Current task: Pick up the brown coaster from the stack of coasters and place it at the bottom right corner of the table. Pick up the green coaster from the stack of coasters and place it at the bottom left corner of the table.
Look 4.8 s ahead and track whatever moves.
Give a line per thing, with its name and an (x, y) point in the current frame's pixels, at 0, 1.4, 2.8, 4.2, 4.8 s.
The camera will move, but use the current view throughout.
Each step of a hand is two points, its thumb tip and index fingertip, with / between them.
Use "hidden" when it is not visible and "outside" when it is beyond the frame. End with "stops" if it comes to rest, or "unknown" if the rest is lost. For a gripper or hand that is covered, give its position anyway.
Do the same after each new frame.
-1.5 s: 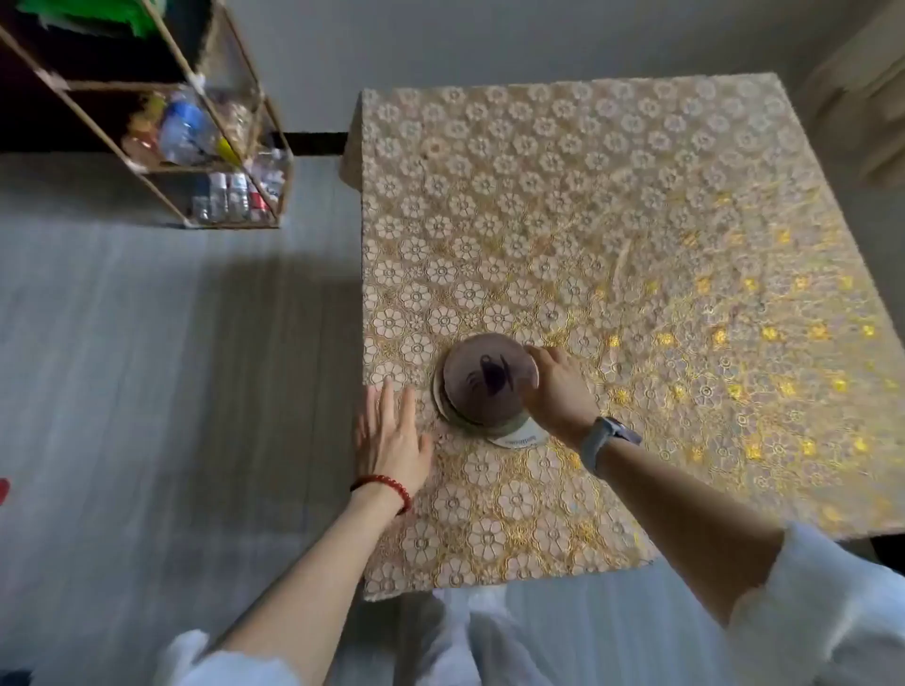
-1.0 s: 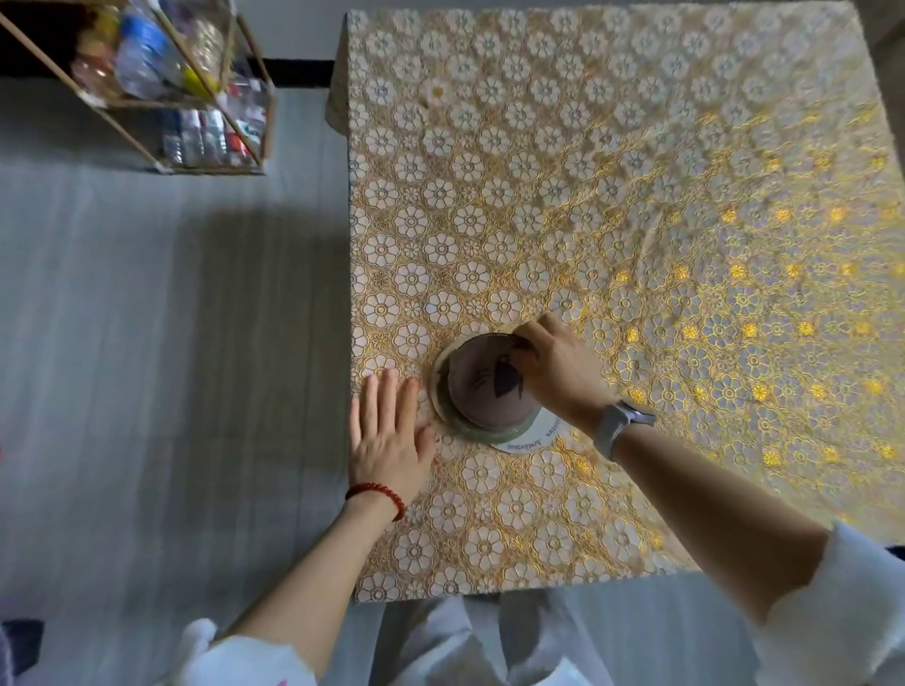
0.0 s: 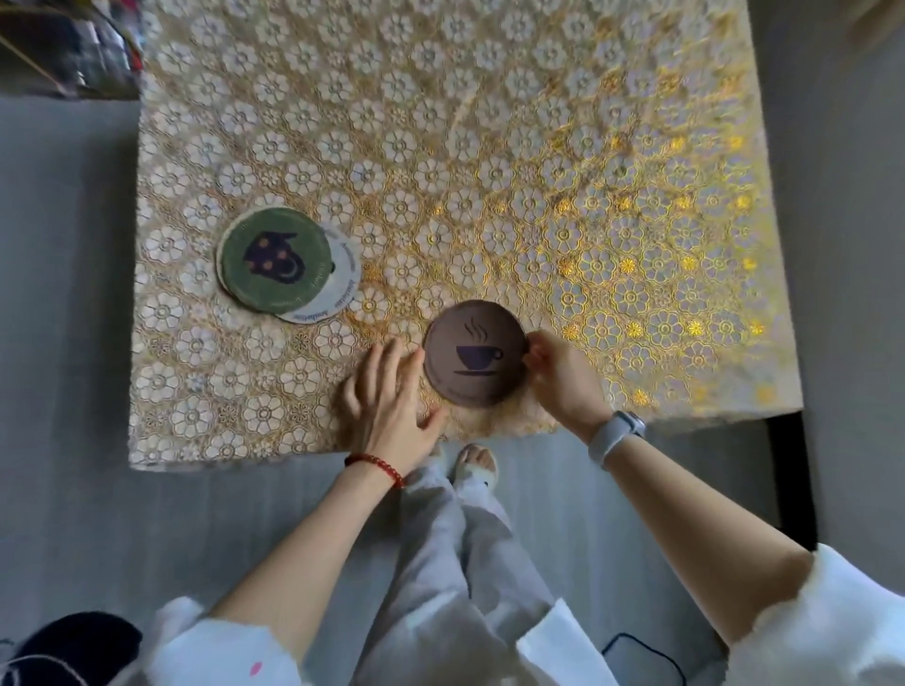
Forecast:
green teapot coaster: (276, 259) (276, 259) (264, 258) outside (97, 107)
left hand: (443, 409)/(419, 348) (457, 405)/(423, 342) (231, 356)/(193, 280) outside (36, 52)/(79, 39)
right hand: (533, 350)/(523, 354) (530, 365)/(525, 325) (285, 287)/(329, 273) outside (158, 114)/(178, 99)

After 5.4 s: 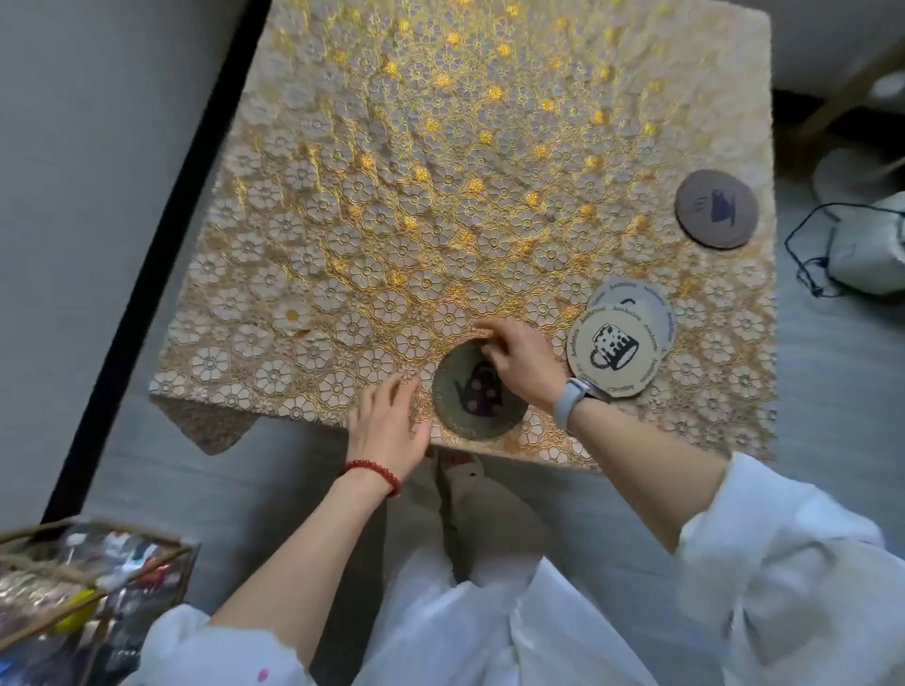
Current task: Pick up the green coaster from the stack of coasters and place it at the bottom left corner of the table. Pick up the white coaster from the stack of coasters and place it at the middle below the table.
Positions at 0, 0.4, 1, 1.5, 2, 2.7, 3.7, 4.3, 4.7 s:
cream mug coaster: (612, 349) (612, 349) (612, 349) (612, 349) (612, 349) (604, 337) (13, 165) (170, 65) (300, 109)
left hand: (427, 416)/(413, 375) (442, 417)/(434, 347) (449, 416)/(441, 347) (441, 415)/(433, 348) (470, 337)/(461, 294) (500, 306)/(494, 297) outside (67, 30)/(99, 16) (222, 36)/(258, 32)
right hand: (489, 345)/(475, 324) (527, 421)/(544, 370) (507, 420)/(531, 367) (500, 420)/(521, 366) (591, 365)/(595, 337) (630, 302)/(618, 292) outside/(7, 119) (168, 59)/(172, 40) (286, 119)/(303, 113)

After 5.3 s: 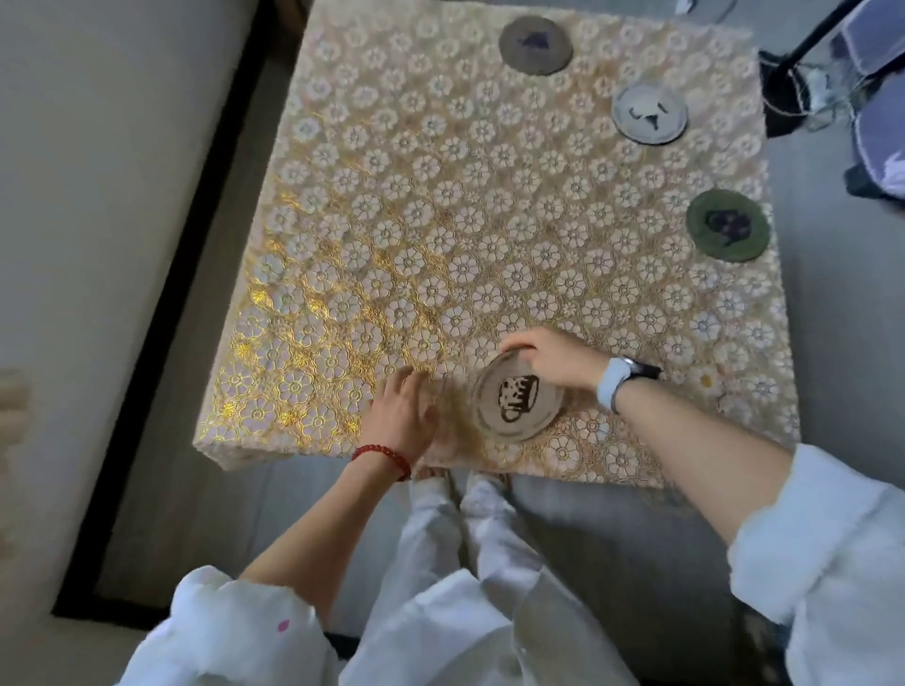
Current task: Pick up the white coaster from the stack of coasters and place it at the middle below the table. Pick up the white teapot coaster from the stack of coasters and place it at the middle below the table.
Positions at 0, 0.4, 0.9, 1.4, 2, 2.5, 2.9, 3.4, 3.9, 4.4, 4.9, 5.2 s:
cream mug coaster: (518, 395) (526, 367) (510, 378) (507, 399) stops
left hand: (433, 403)/(424, 367) (466, 414)/(466, 361) (467, 434)/(458, 365) (465, 433)/(455, 365) (473, 432)/(456, 362) (474, 432)/(456, 363) (476, 434)/(456, 369) (466, 423)/(451, 364) (245, 333)/(232, 308) outside (131, 105)/(144, 83) (256, 15)/(276, 1)
right hand: (517, 352)/(494, 347) (550, 384)/(579, 343) (542, 378)/(546, 357) (542, 395)/(546, 377) (532, 422)/(550, 374) (525, 432)/(548, 374) (530, 428)/(546, 372) (539, 393)/(545, 362) (361, 308)/(359, 286) (137, 265)/(155, 244) (233, 140)/(247, 130) (322, 87)/(332, 80)

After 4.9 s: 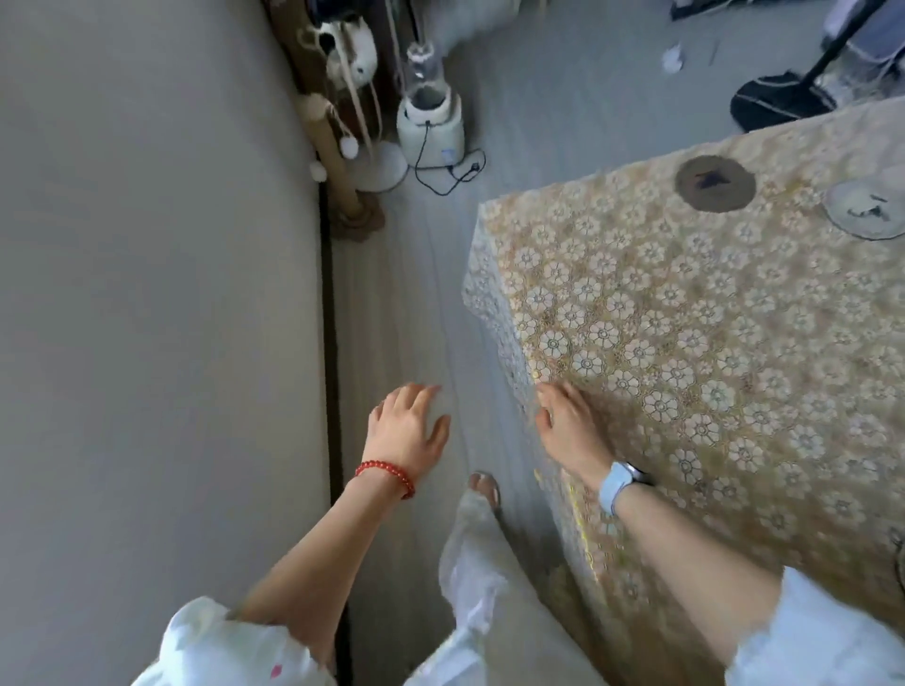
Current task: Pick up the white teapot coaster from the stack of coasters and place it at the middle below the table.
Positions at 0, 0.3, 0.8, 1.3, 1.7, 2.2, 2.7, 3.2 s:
white teapot coaster: (867, 208) (867, 208) (867, 208) (862, 209) (838, 260) (639, 411) (616, 402) (609, 408)
left hand: (445, 411)/(435, 380) (522, 279)/(522, 255) (730, 194)/(742, 192) (782, 204)/(810, 186) (751, 244)/(769, 232) (620, 359)/(633, 350) (571, 396)/(620, 361) (565, 401)/(614, 367)
right hand: (544, 405)/(537, 384) (609, 321)/(602, 307) (823, 246)/(831, 249) (856, 224)/(898, 247) (847, 300)/(860, 284) (684, 424)/(682, 416) (659, 413)/(662, 409) (647, 416)/(659, 412)

